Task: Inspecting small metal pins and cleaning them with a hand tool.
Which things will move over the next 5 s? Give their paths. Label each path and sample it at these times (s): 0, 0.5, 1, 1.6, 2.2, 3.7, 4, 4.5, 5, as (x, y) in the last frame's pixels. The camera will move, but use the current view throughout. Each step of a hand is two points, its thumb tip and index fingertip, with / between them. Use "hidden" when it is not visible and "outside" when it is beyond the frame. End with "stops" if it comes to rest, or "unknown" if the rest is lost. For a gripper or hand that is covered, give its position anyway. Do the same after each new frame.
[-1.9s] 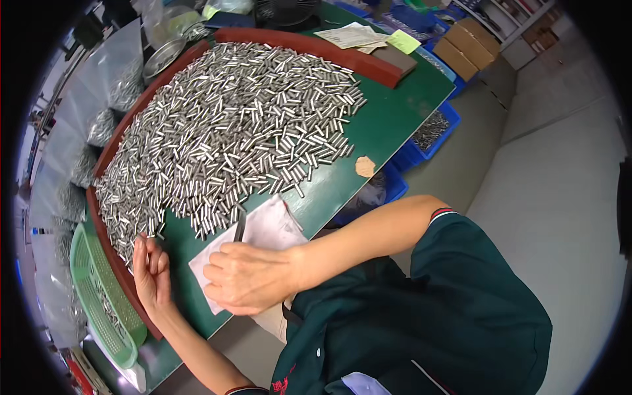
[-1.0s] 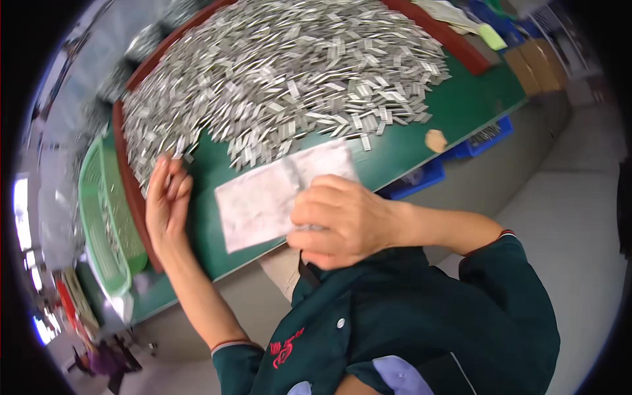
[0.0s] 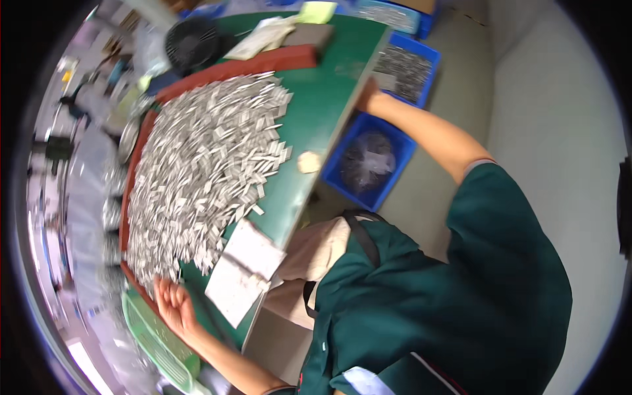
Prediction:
small metal pin: hidden (162, 261) (139, 296) (145, 268) (164, 260) (168, 261) (170, 261) (172, 260) (175, 259)
flat steel blade: hidden hidden (427, 105) (202, 129) (154, 214) (171, 227) (179, 241) stops
left hand: (152, 287)/(153, 280) (160, 271)/(163, 265) (142, 299)/(143, 295) (144, 274)/(148, 269) (164, 265)/(166, 255) (167, 266)/(171, 255) (167, 267)/(172, 254) unknown
right hand: (343, 105)/(337, 88) (350, 99)/(343, 87) (443, 102)/(441, 104) (223, 108)/(204, 125) (167, 209)/(168, 216) (184, 225)/(181, 233) (187, 229)/(176, 234) (188, 237)/(172, 242) (189, 240)/(174, 245)

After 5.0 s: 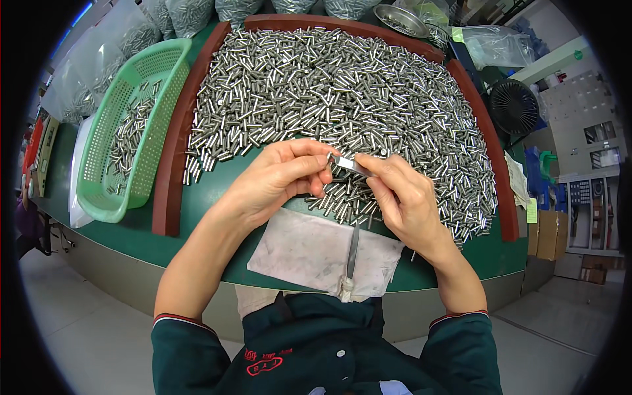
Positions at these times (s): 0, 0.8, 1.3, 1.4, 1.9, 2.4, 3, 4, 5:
small metal pin: (330, 158) (334, 164) (335, 166) (335, 166) (335, 166) (335, 163) (328, 155) (315, 148) (313, 138)
flat steel blade: (355, 167) (354, 174) (352, 180) (352, 180) (353, 180) (355, 178) (358, 182) (356, 188) (375, 171)
left hand: (321, 157)/(334, 155) (327, 166)/(335, 162) (329, 172)/(334, 167) (330, 172)/(335, 167) (332, 173)/(331, 168) (328, 168)/(328, 163) (321, 152)/(329, 162) (310, 143)/(322, 151) (309, 136)/(316, 141)
right hand: (368, 181)/(359, 159) (366, 190)/(349, 155) (372, 196)/(346, 164) (373, 196)/(347, 165) (372, 194)/(347, 164) (368, 193)/(346, 160) (369, 196)/(346, 164) (372, 200)/(348, 167) (378, 185)/(368, 158)

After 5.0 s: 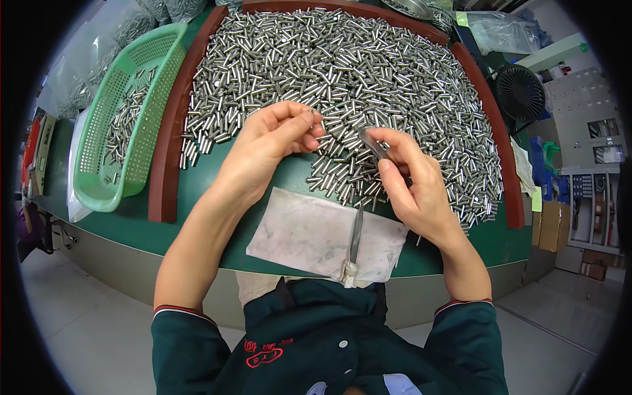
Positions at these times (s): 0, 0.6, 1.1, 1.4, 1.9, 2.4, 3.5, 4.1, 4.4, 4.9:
small metal pin: (313, 117) (332, 137) (332, 138) (333, 140) (333, 140) (332, 141) (333, 145) (259, 174) (261, 178) (261, 178)
flat steel blade: (378, 150) (355, 151) (354, 149) (353, 150) (354, 151) (353, 151) (359, 142) (287, 185) stops
left hand: (309, 114)/(316, 120) (326, 138)/(330, 140) (326, 142)/(330, 145) (328, 143)/(330, 143) (330, 145)/(330, 144) (328, 146)/(324, 143) (332, 153)/(327, 144) (257, 181)/(259, 177) (260, 186)/(260, 181) (263, 188)/(258, 183)
right hand: (382, 165)/(371, 137) (374, 166)/(356, 140) (373, 164)/(355, 139) (368, 167)/(355, 141) (371, 165)/(355, 140) (371, 166)/(354, 140) (373, 161)/(362, 135) (309, 199)/(288, 174) stops

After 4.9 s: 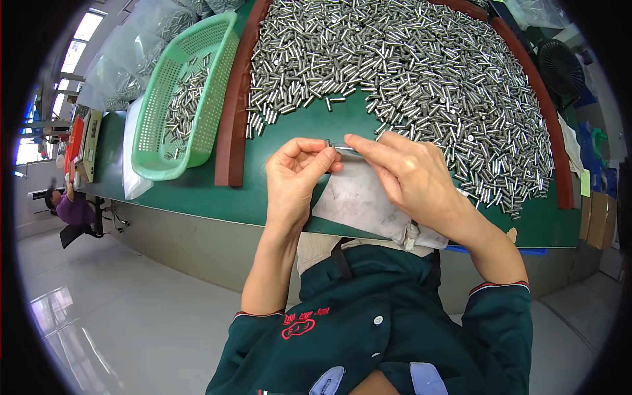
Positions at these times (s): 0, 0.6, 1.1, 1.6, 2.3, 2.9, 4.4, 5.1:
small metal pin: (328, 143) (331, 144) (330, 145) (330, 147) (328, 146) (326, 143) (342, 166) (342, 166)
flat steel blade: (351, 150) (353, 144) (349, 152) (350, 151) (354, 155) (350, 150) (358, 167) (359, 169)
left hand: (330, 152)/(324, 148) (329, 151)/(328, 148) (327, 152)/(326, 148) (326, 152)/(327, 152) (326, 152)/(326, 148) (325, 150)/(323, 147) (336, 174)/(332, 171) (337, 173)/(333, 175)
right hand: (371, 161)/(354, 142) (377, 158)/(357, 138) (372, 162)/(353, 145) (379, 158)/(350, 140) (371, 161)/(354, 146) (381, 158)/(357, 140) (386, 185)/(371, 159) (386, 190)/(372, 161)

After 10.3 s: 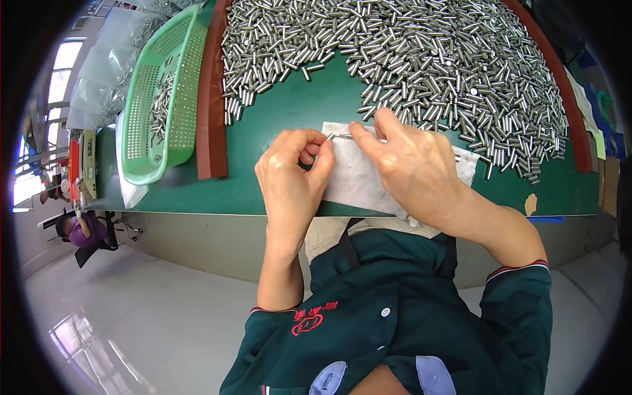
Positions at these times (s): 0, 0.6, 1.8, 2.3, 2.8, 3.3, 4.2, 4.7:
left hand: (322, 148)/(316, 143) (313, 140)/(309, 142) (314, 137)/(314, 126) stops

